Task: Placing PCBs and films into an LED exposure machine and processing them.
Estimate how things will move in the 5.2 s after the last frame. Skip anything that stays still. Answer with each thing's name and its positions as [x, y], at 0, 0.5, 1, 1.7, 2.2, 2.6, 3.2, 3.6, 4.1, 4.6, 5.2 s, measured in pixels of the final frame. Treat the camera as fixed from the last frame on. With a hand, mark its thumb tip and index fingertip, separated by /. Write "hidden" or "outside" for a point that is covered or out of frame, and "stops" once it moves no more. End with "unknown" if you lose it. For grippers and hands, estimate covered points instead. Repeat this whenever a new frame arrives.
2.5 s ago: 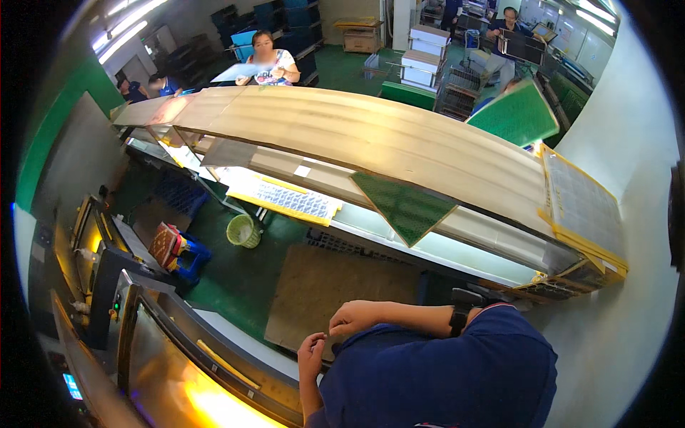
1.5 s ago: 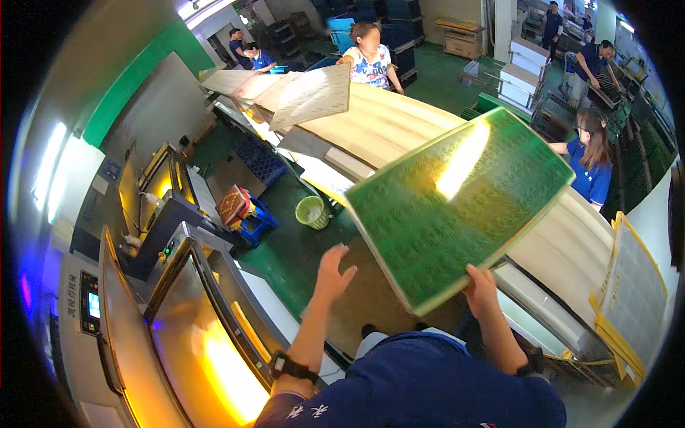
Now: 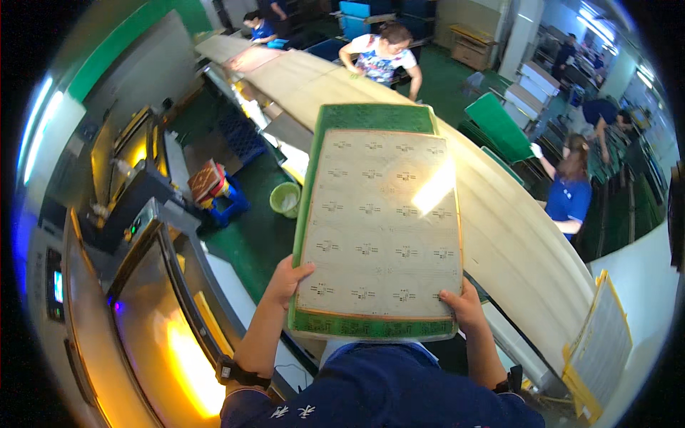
green striped PCB panel: [369, 120] [195, 390] outside outside stops
white PCB panel: [380, 225] [206, 335] [180, 364] [171, 374] stops
yellow squeegee with blue edge: [212, 323] hidden hidden hidden hidden hidden hidden hidden [206, 284] [247, 425] outside
upper exposure frame with clear lid: [94, 326] [94, 326] [94, 326] [94, 326] [187, 396] [206, 381] [256, 354] stops
left hand: [311, 266]/[316, 255] [241, 419]/[236, 416] outside outside [248, 397]/[240, 385] [230, 405]/[225, 417] [238, 413]/[232, 424] [237, 412]/[230, 422] outside outside outside
right hand: [439, 294]/[438, 278] [284, 307]/[276, 299] [187, 329]/[185, 323] [82, 360]/[64, 350] [218, 335]/[211, 330] [249, 330]/[243, 324] [236, 295]/[234, 295] [245, 289]/[244, 286] [255, 265]/[250, 260] [228, 394]/[225, 405] [179, 418]/outside

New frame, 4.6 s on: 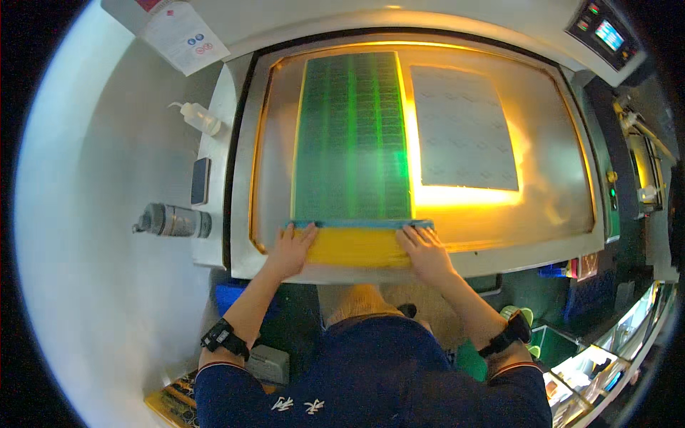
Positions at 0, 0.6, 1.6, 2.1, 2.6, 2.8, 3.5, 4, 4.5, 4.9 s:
yellow squeegee with blue edge: [360, 244] [351, 63] [390, 59] [407, 262] [476, 200] [471, 99] [486, 214] [494, 216] [477, 196] [451, 102]
left hand: [304, 246]/[317, 220] [303, 80]/[312, 71] [340, 65]/[355, 51] [327, 271]/[353, 246] [417, 203]/[435, 177] [428, 96]/[443, 82] [429, 207]/[445, 182] [453, 244]/[461, 216] [431, 209]/[445, 183] [402, 103]/[416, 88]
right hand: [413, 239]/[400, 221] [393, 75]/[375, 60] [426, 69]/[417, 54] [453, 259]/[446, 241] [520, 204]/[508, 185] [512, 112]/[497, 95] [523, 207]/[511, 195] [597, 206]/[613, 206] [547, 198]/[545, 175] [491, 116]/[479, 96]

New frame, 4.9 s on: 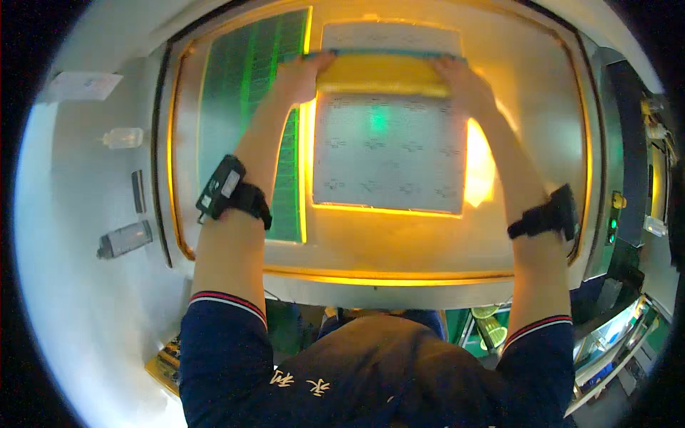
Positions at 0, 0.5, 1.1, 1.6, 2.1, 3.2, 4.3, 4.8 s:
yellow squeegee with blue edge: [382, 73] [381, 18] [372, 229] [407, 247] [395, 218] hidden hidden hidden
green PCB panel: hidden hidden hidden hidden hidden [219, 180] [276, 174] [340, 350]
lower exposure frame with clear lid: hidden hidden hidden hidden [369, 85] [316, 165] [144, 351] hidden
left hand: [311, 81]/[331, 57] [315, 29]/[331, 11] [307, 245]/[323, 214] [377, 312]/[368, 285] [315, 322]/[308, 302] [245, 290]/[237, 254] [80, 300]/[70, 249] [229, 231]/[219, 187]
right hand: [448, 91]/[431, 61] [438, 25]/[421, 4] [429, 251]/[421, 225] [467, 258]/[458, 241] [428, 230]/[429, 211] [341, 311]/[366, 314] [334, 221]/[345, 209] [305, 357]/[307, 351]

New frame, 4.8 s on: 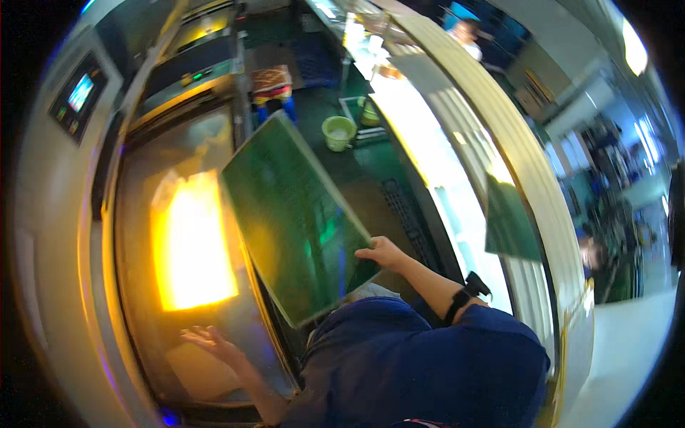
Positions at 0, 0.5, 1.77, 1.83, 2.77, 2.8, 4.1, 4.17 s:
green PCB panel: [300, 219] [471, 224] [481, 208] [481, 208] hidden hidden hidden hidden
green dotted PCB panel: hidden hidden [559, 186] [550, 176] [291, 176] [273, 190] [198, 329] [188, 326]
lower exposure frame with clear lid: [112, 214] [112, 214] [112, 214] [112, 214] [112, 214] [112, 214] [125, 295] [138, 281]
left hand: [209, 328]/[183, 334] [330, 286]/[319, 266] [350, 224]/[353, 213] [357, 220]/[360, 208] [278, 250]/[263, 239] [269, 262]/[254, 252] [249, 328]/[228, 337] [250, 319]/[229, 332]
right hand: [357, 253]/[359, 255] [454, 259]/[449, 258] [511, 174]/[504, 172] [502, 173]/[496, 171] [395, 209]/[388, 201] [387, 212]/[379, 204] [135, 189]/[122, 181] [152, 192]/[142, 185]

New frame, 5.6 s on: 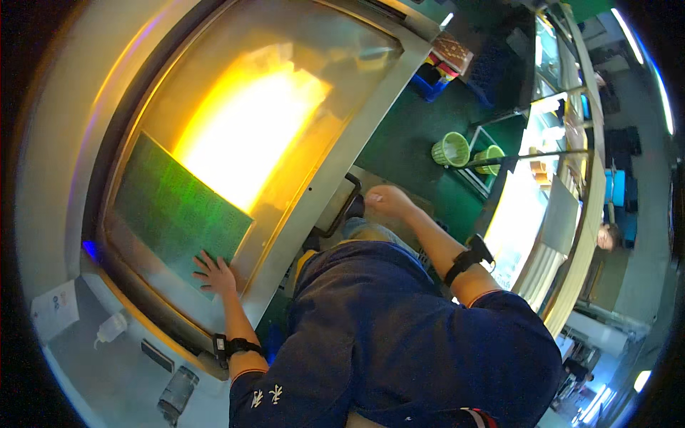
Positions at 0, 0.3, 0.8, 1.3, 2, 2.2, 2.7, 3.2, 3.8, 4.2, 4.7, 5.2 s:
yellow squeegee with blue edge: hidden hidden hidden [394, 188] [299, 219] [268, 257] [177, 216] [138, 167] [262, 275] [234, 227] [144, 151] [186, 189]
left hand: [223, 256]/[202, 251] [276, 230]/[247, 217] [278, 222]/[250, 215] [245, 229]/[225, 224] [266, 273]/[232, 253] [271, 299]/[247, 278] [166, 254]/[160, 233] [127, 211]/[123, 196] [256, 322]/[241, 294] [221, 274]/[210, 250] [135, 191]/[130, 171] [174, 231]/[167, 215]
right hand: [367, 201]/[367, 200] [362, 168]/[361, 162] [346, 166]/[344, 161] [421, 211]/[418, 208] [367, 187]/[345, 187] [301, 220]/[278, 227] [203, 178]/[181, 183] [160, 141]/[145, 150] [301, 250]/[270, 246] [266, 190]/[238, 195] [166, 116]/[149, 123] [215, 160]/[195, 164]

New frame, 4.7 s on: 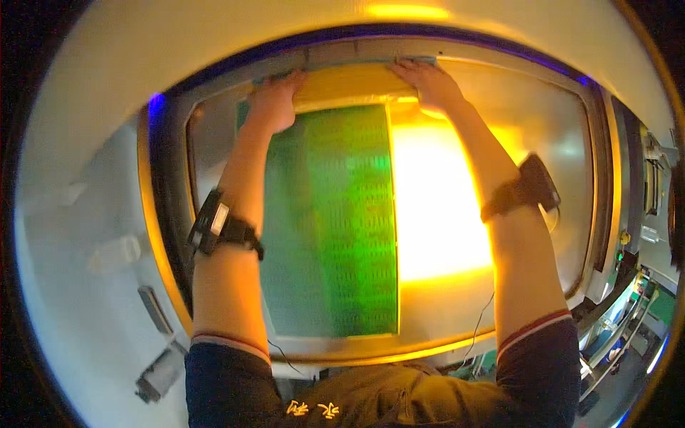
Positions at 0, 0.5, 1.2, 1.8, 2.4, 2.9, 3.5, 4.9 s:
yellow squeegee with blue edge: [348, 83] [359, 208] [434, 329] [442, 315] [447, 321] [376, 310] [424, 141] [441, 269]
left hand: [283, 106]/[300, 75] [298, 229]/[306, 204] [380, 346]/[394, 325] [396, 354]/[410, 327] [399, 355]/[413, 331] [315, 334]/[331, 310] [367, 192]/[367, 163] [394, 383]/[384, 369]
right hand: [417, 87]/[392, 64] [418, 219]/[397, 198] [468, 334]/[462, 326] [599, 260]/[612, 255] [597, 252]/[609, 246] [460, 346]/[474, 332] [446, 368]/[461, 352] [484, 279]/[481, 262]

